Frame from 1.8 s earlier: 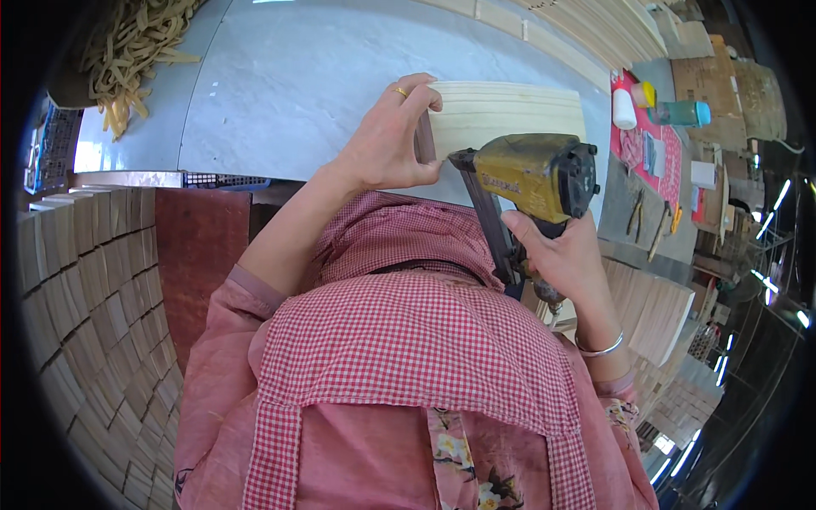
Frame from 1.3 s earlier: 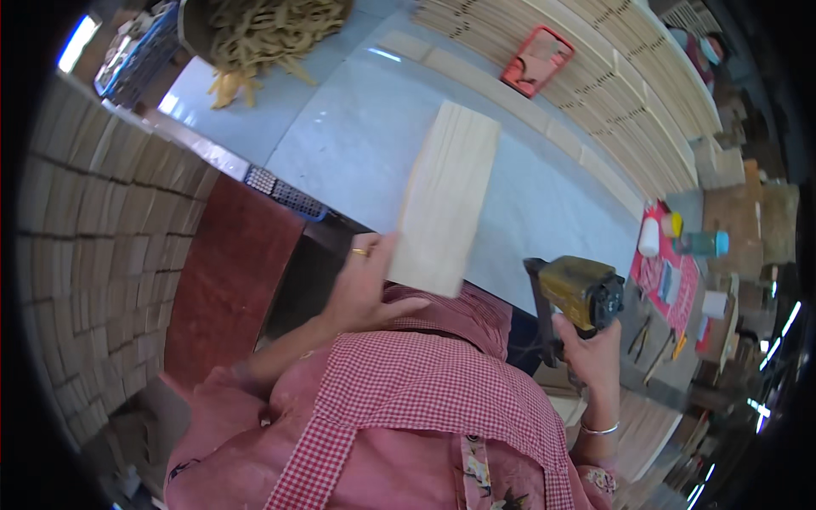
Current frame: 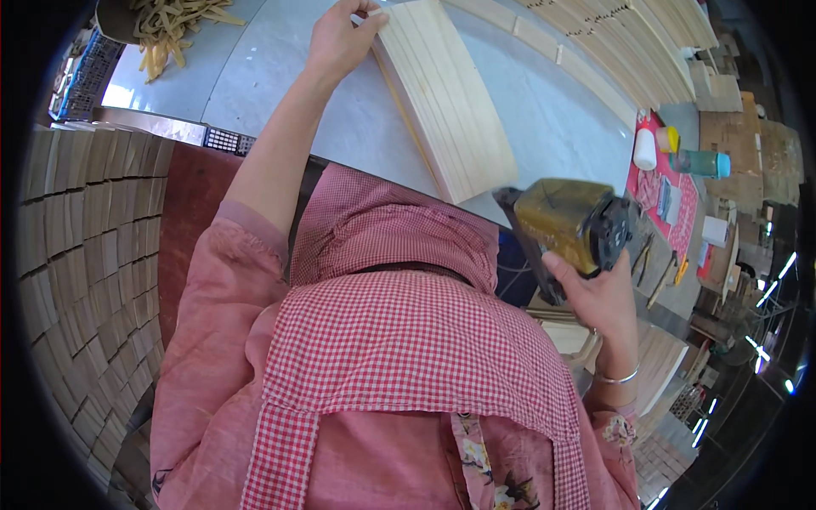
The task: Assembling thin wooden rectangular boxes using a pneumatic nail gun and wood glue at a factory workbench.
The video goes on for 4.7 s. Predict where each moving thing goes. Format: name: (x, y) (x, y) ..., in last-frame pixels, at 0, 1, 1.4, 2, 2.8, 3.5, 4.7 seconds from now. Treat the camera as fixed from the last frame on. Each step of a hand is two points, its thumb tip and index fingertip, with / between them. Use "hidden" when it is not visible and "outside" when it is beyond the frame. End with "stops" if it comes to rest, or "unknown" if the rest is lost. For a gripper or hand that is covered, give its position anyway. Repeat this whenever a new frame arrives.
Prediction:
yellow pneumatic nail gun: (564, 229) (567, 243) (598, 258) (590, 251) (626, 185) (606, 183) (536, 183)
wooden box with bottom panel: (444, 102) (442, 101) (435, 99) (450, 102) (475, 115) (497, 117) (486, 114)
left hand: (390, 18)/(378, 12) (379, 21)/(374, 14) (375, 19)/(369, 12) (436, 129)/(501, 89) (510, 145)/(507, 80) (465, 147)/(468, 73) (421, 165)/(406, 68)
right hand: (550, 258)/(562, 250) (546, 266)/(555, 248) (573, 271)/(577, 268) (570, 267)/(572, 265) (608, 203)/(607, 215) (590, 210)/(595, 205) (530, 214)/(544, 203)

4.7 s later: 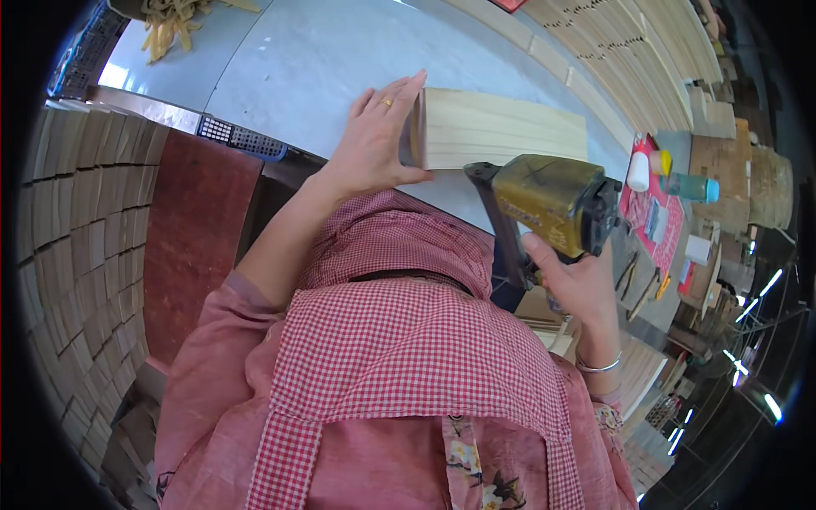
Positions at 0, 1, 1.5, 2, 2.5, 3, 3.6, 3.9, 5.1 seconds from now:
yellow pneumatic nail gun: (548, 207) (527, 194) (517, 148) (515, 142) (640, 200) (626, 227) (624, 237) stops
wooden box with bottom panel: (497, 130) (498, 124) (490, 112) (487, 110) (492, 122) (365, 88) (383, 86) (378, 87) hidden
left hand: (427, 174)/(423, 77) (436, 169)/(425, 77) (433, 174)/(421, 79) (432, 176)/(420, 81) (422, 170)/(408, 80) (306, 173)/(339, 177) (355, 196)/(353, 180) (349, 189)/(343, 179) unknown
right hand: (536, 233)/(548, 222) (508, 231)/(531, 218) (503, 192)/(524, 185) (503, 181)/(521, 168) (612, 227)/(617, 224) (615, 247)/(633, 242) (592, 220)/(609, 210) (522, 206)/(537, 186) (522, 176)/(524, 171)

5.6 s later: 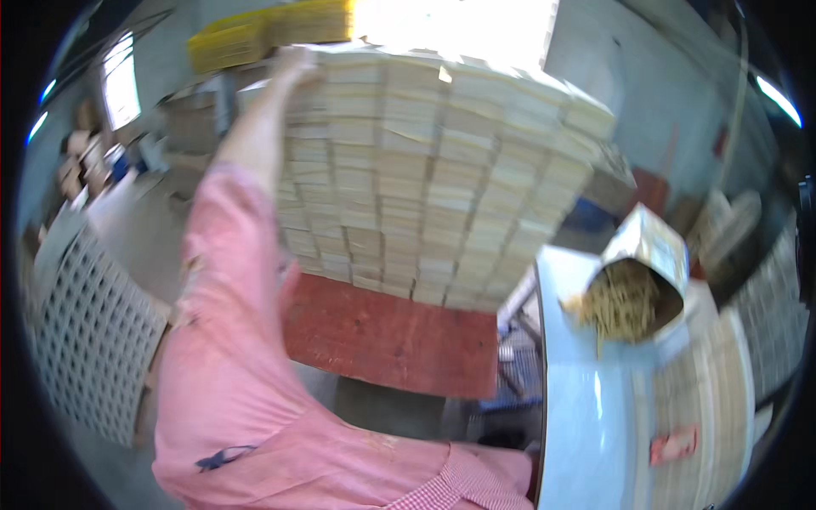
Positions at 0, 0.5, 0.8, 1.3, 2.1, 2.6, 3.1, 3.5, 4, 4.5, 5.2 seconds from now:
folding wooden strip frame: (641, 440) (641, 440) (658, 468) (633, 476) (626, 480) (587, 487) (587, 487) (593, 485) (595, 465) (608, 448) (584, 491)
tan rubber band: hidden hidden hidden hidden (596, 332) (596, 332) (596, 332) (596, 332) (596, 332) (614, 351) (589, 437)
left hand: (303, 71)/(298, 60) (426, 245)/(427, 240) (549, 419)/(554, 408) (603, 380)/(616, 378) (586, 428)/(588, 428) (598, 443)/(590, 439) (566, 452)/(596, 433) (553, 458)/(595, 437) (539, 462)/(578, 450) (556, 462)/(593, 447) (547, 458)/(591, 434)
right hand: outside outside outside outside outside (562, 502)/(570, 505) (561, 503)/(569, 505) (559, 470)/(573, 449) (593, 402)/(599, 393) (619, 367)/(623, 371) (587, 442)/(591, 449)

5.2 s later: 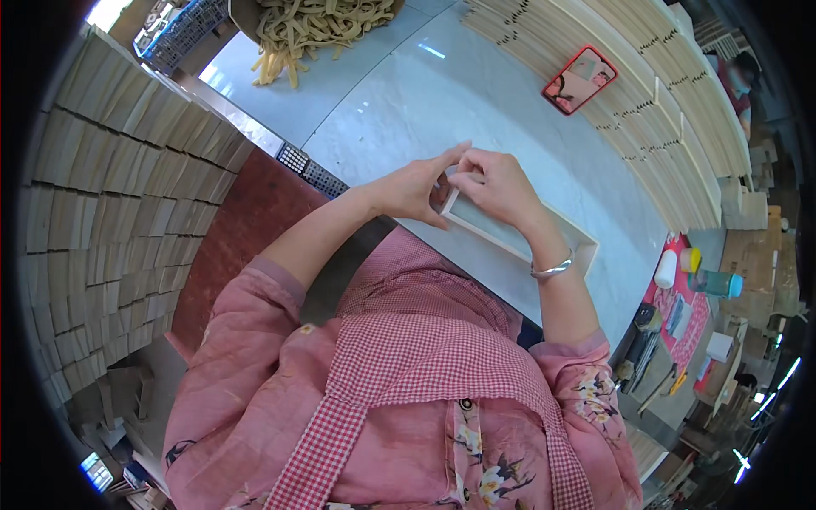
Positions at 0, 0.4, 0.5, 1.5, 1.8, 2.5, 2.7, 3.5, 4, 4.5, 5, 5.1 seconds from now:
folding wooden strip frame: (520, 229) (516, 218) (518, 221) (509, 219) (508, 220) (499, 216) (503, 220) (508, 212) (509, 220) (512, 221) (515, 215) (515, 214)
tan rubber band: (453, 172) (483, 201) (489, 208) (507, 253) (505, 252) hidden hidden (512, 252) hidden hidden hidden hidden
white glue bottle with red nozzle: (666, 266) (666, 266) (666, 266) (666, 266) (666, 266) (666, 266) (666, 266) (666, 266) (666, 266) (671, 265) (664, 278) (641, 259)
left hand: (438, 228)/(461, 155) (438, 218)/(462, 155) (440, 219)/(464, 156) (432, 199)/(438, 178) (430, 195)/(431, 199) (425, 196)/(429, 180) (425, 210)/(434, 184) (435, 203)/(441, 176) (425, 202)/(432, 186) (387, 179)/(390, 205) (442, 216)/(438, 188) (444, 217)/(440, 184)
right hand: (459, 178)/(475, 179) (435, 248)/(442, 240) (449, 260)/(453, 251) (573, 284)/(582, 249) (574, 285)/(583, 250) (577, 274)/(584, 255) (568, 284)/(572, 260) (574, 281)/(582, 264) (591, 275)/(601, 259) (665, 265)/(669, 275) (663, 288)/(680, 283) (640, 271)/(664, 261)

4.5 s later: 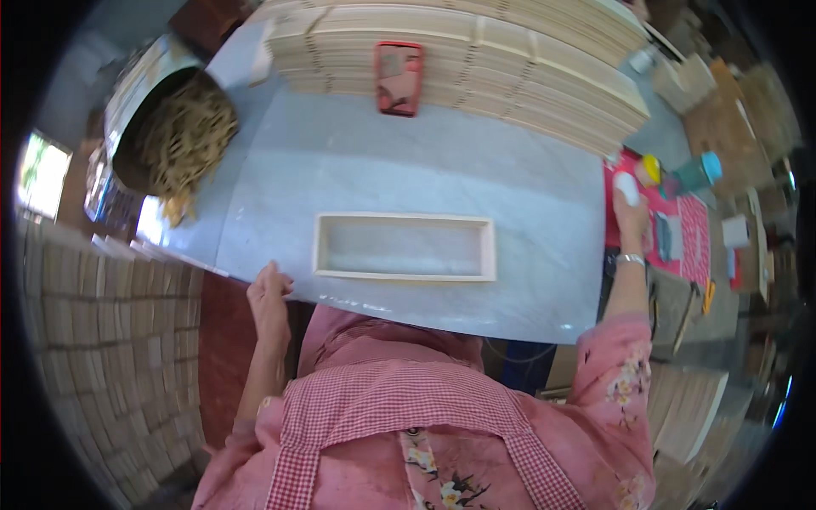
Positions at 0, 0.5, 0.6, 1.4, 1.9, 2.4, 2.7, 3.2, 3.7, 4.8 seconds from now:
white glue bottle with red nozzle: (625, 186) (594, 217) (541, 217) (373, 260) (369, 259) (364, 255) (363, 234) (371, 215) (446, 222) hidden
left hand: (273, 269)/(287, 288) (330, 278)/(314, 256) (335, 277)/(316, 252) (339, 273)/(323, 247) (340, 274)/(323, 248) (341, 274)/(323, 249) (341, 276)/(323, 249) (339, 277)/(323, 249) (337, 277)/(321, 249) (332, 275)/(316, 249)
right hand: (617, 191)/(630, 197) (597, 227)/(621, 208) (548, 228)/(576, 199) (383, 259)/(396, 221) (380, 261)/(390, 221) (374, 254)/(386, 214) (372, 234)/(386, 197) (380, 213)/(396, 179) (454, 219)/(476, 189) unknown

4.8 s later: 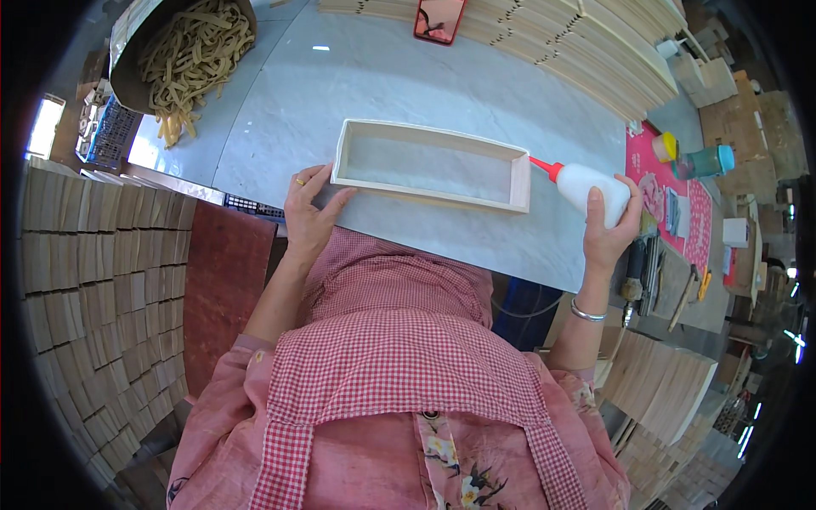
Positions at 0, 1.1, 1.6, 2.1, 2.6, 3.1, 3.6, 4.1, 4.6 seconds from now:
folding wooden strip frame: (433, 166) (429, 160) (429, 158) (433, 165) (432, 165) (425, 168) (408, 181) (377, 176) (426, 171)
white glue bottle with red nozzle: hidden (400, 192) (447, 202) (534, 229) (585, 247) (653, 213) (633, 154) (636, 158) (639, 163)
left hand: (350, 193)/(336, 163) (357, 192)/(343, 161) (355, 192)/(342, 161) (352, 193)/(338, 162) (347, 193)/(333, 163) (335, 198)/(324, 170) (322, 206)/(314, 179) (301, 188)/(295, 170) (334, 196)/(328, 173)

